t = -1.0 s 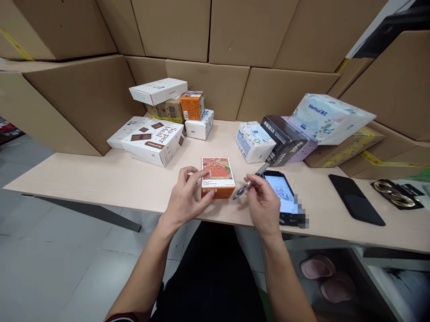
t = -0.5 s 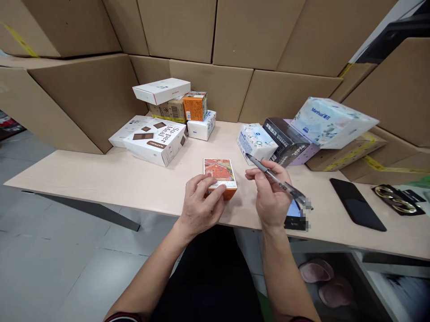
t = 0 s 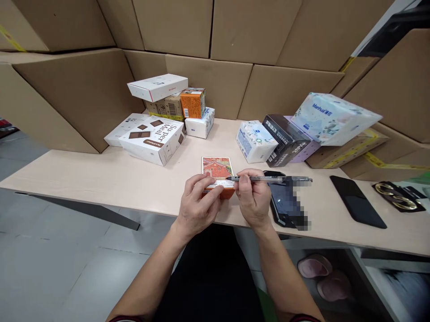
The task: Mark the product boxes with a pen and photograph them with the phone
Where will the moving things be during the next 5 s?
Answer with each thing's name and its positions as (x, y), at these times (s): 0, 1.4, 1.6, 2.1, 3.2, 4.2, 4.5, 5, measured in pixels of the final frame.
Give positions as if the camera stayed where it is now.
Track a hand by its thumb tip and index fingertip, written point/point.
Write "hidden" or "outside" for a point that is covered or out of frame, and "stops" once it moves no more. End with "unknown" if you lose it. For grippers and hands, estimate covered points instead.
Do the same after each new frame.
small orange illustrated box: (218, 175) (218, 175) (217, 175) (218, 175) (218, 173) (206, 166) stops
black and clear pen: (266, 179) (275, 181) (253, 190) (237, 189) (232, 189) stops
rugged black smartphone: (286, 201) (286, 201) (286, 201) (286, 201) (274, 191) (235, 195) stops
left hand: (215, 193)/(223, 188) (215, 192)/(223, 188) (214, 190)/(222, 187) (214, 190)/(222, 186) (214, 188)/(223, 183) (224, 197)/(217, 174) stops
right hand: (242, 176)/(237, 176) (249, 174)/(243, 170) (250, 184)/(241, 170) (245, 188)/(235, 176) (260, 202)/(295, 182) (229, 204)/(259, 187) stops

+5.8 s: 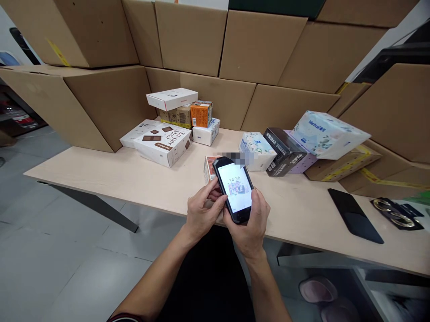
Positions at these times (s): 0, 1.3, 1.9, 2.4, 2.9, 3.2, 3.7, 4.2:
small orange illustrated box: (210, 167) (219, 171) (261, 133) (267, 135) stops
rugged black smartphone: (234, 188) (282, 203) stops
white Super Meal box: (163, 142) (163, 142) (163, 142) (163, 142) (187, 157) (201, 166) (211, 168) (214, 168)
left hand: (226, 197)/(218, 176) (205, 196)/(208, 175) (206, 195)/(209, 178) (166, 145)/(145, 132) unknown
right hand: (228, 205)/(255, 190) (210, 186)/(226, 166) (253, 150)/(272, 126) (236, 183)/(242, 178) (246, 187)/(242, 180) (253, 182)/(246, 182) (237, 175)/(230, 183) (235, 186)/(238, 174)

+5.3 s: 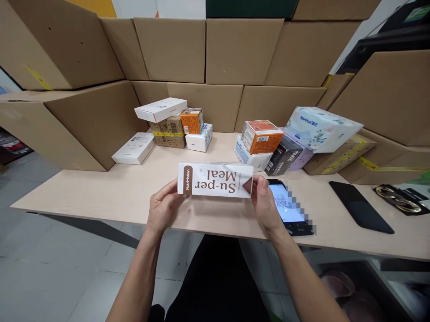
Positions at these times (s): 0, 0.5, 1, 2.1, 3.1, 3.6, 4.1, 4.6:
black and clear pen: (243, 178) (243, 178) (243, 178) (243, 178) (245, 175) (255, 168) (244, 162) (245, 163)
left hand: (179, 192)/(180, 180) (179, 187)/(181, 192) (183, 191)/(178, 194) (182, 191)/(177, 193) (184, 191)/(179, 193) (185, 192)/(180, 191) (186, 192)/(182, 186) (186, 192)/(182, 186)

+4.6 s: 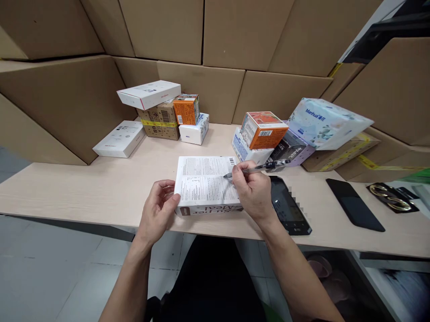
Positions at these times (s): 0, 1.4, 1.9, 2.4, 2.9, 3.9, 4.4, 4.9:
black and clear pen: (256, 169) (246, 180) (239, 177) stops
rugged black smartphone: (288, 205) (288, 205) (280, 204) (285, 203) (254, 237) (237, 237) (235, 233) (288, 213)
white Super Meal box: (210, 184) (212, 188) (213, 189) (209, 195) stops
left hand: (179, 192)/(175, 184) (179, 192)/(173, 185) (179, 192)/(172, 184) (153, 202)/(152, 198) (213, 220)/(233, 209) (213, 212)/(238, 207) (212, 210)/(238, 205) (202, 245)/(216, 221)
right hand: (235, 167)/(235, 176) (251, 188)/(242, 184) (269, 217)/(295, 195) (279, 214)/(305, 196) unknown

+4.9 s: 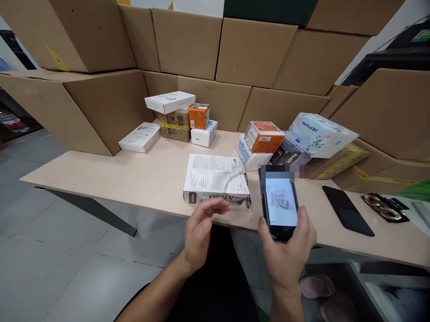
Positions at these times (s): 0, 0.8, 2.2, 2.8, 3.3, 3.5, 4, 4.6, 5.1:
rugged black smartphone: (279, 202) (294, 207) stops
white Super Meal box: (216, 179) hidden (233, 143) (238, 142) stops
small orange illustrated box: (200, 116) (200, 116) (200, 116) (203, 111) (197, 138) (203, 168) (211, 172) (215, 176) (215, 176)
right hand: (261, 218)/(302, 206) (261, 212)/(272, 195) (228, 148)/(243, 139) (217, 183)/(221, 191) (221, 183)/(222, 186) (224, 177)/(222, 180) (219, 177)/(218, 173) (222, 172)/(220, 166) (225, 169)/(221, 161)

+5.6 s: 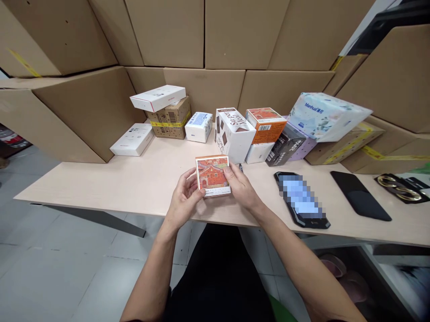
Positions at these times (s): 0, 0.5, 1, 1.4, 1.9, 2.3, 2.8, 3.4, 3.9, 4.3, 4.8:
black and clear pen: (241, 168) (241, 172) (238, 180) (244, 172) (246, 175) (236, 177) (256, 173) (272, 165) (267, 163) (264, 163) (264, 162)
small orange illustrated box: (214, 175) (213, 176) (213, 175) (213, 176) (208, 177) (209, 178) (217, 177) (226, 178) (223, 176) stops
left hand: (206, 188)/(197, 169) (205, 187)/(196, 169) (205, 187)/(195, 170) (206, 188)/(192, 170) (219, 191)/(190, 165) (220, 196)/(195, 171) (224, 198)/(233, 182) (236, 200)/(240, 190) (232, 196)/(237, 187) stops
right hand: (224, 166)/(216, 158) (238, 172)/(240, 168) (242, 171)/(232, 171) (243, 164)/(248, 158) (233, 168)/(231, 165) (219, 179)/(222, 170) (243, 163)/(240, 161) (253, 157)/(251, 159) (247, 162)/(243, 169) (243, 163)/(239, 170) (242, 163)/(239, 170)

